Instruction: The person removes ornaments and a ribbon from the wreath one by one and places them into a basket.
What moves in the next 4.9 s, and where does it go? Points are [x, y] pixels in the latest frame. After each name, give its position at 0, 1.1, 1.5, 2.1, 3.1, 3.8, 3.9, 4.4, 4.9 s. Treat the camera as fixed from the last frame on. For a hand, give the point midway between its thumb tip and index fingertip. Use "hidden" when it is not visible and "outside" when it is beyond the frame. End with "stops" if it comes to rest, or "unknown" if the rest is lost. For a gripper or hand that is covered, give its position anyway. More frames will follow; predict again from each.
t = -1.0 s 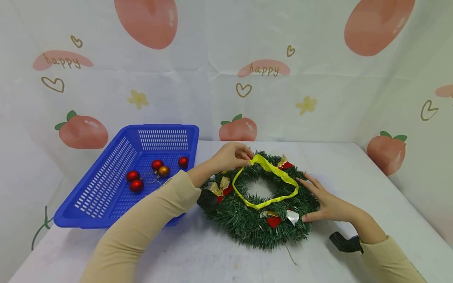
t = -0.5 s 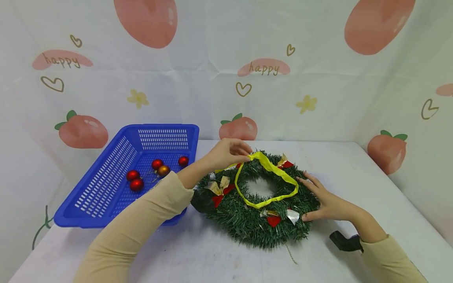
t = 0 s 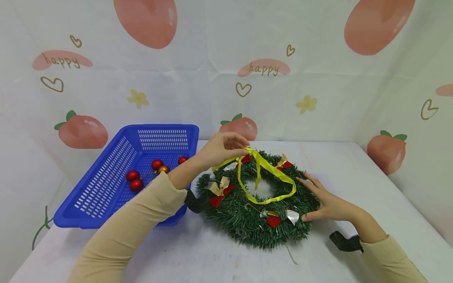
yellow ribbon loop: [266, 166] [248, 160] [247, 154] [232, 143] [211, 129] [185, 120] [180, 119] [160, 125] [156, 140]
left hand: [246, 150] [236, 132] [231, 125] [215, 112] [179, 88] [144, 80] [139, 79] [121, 88] [132, 111]

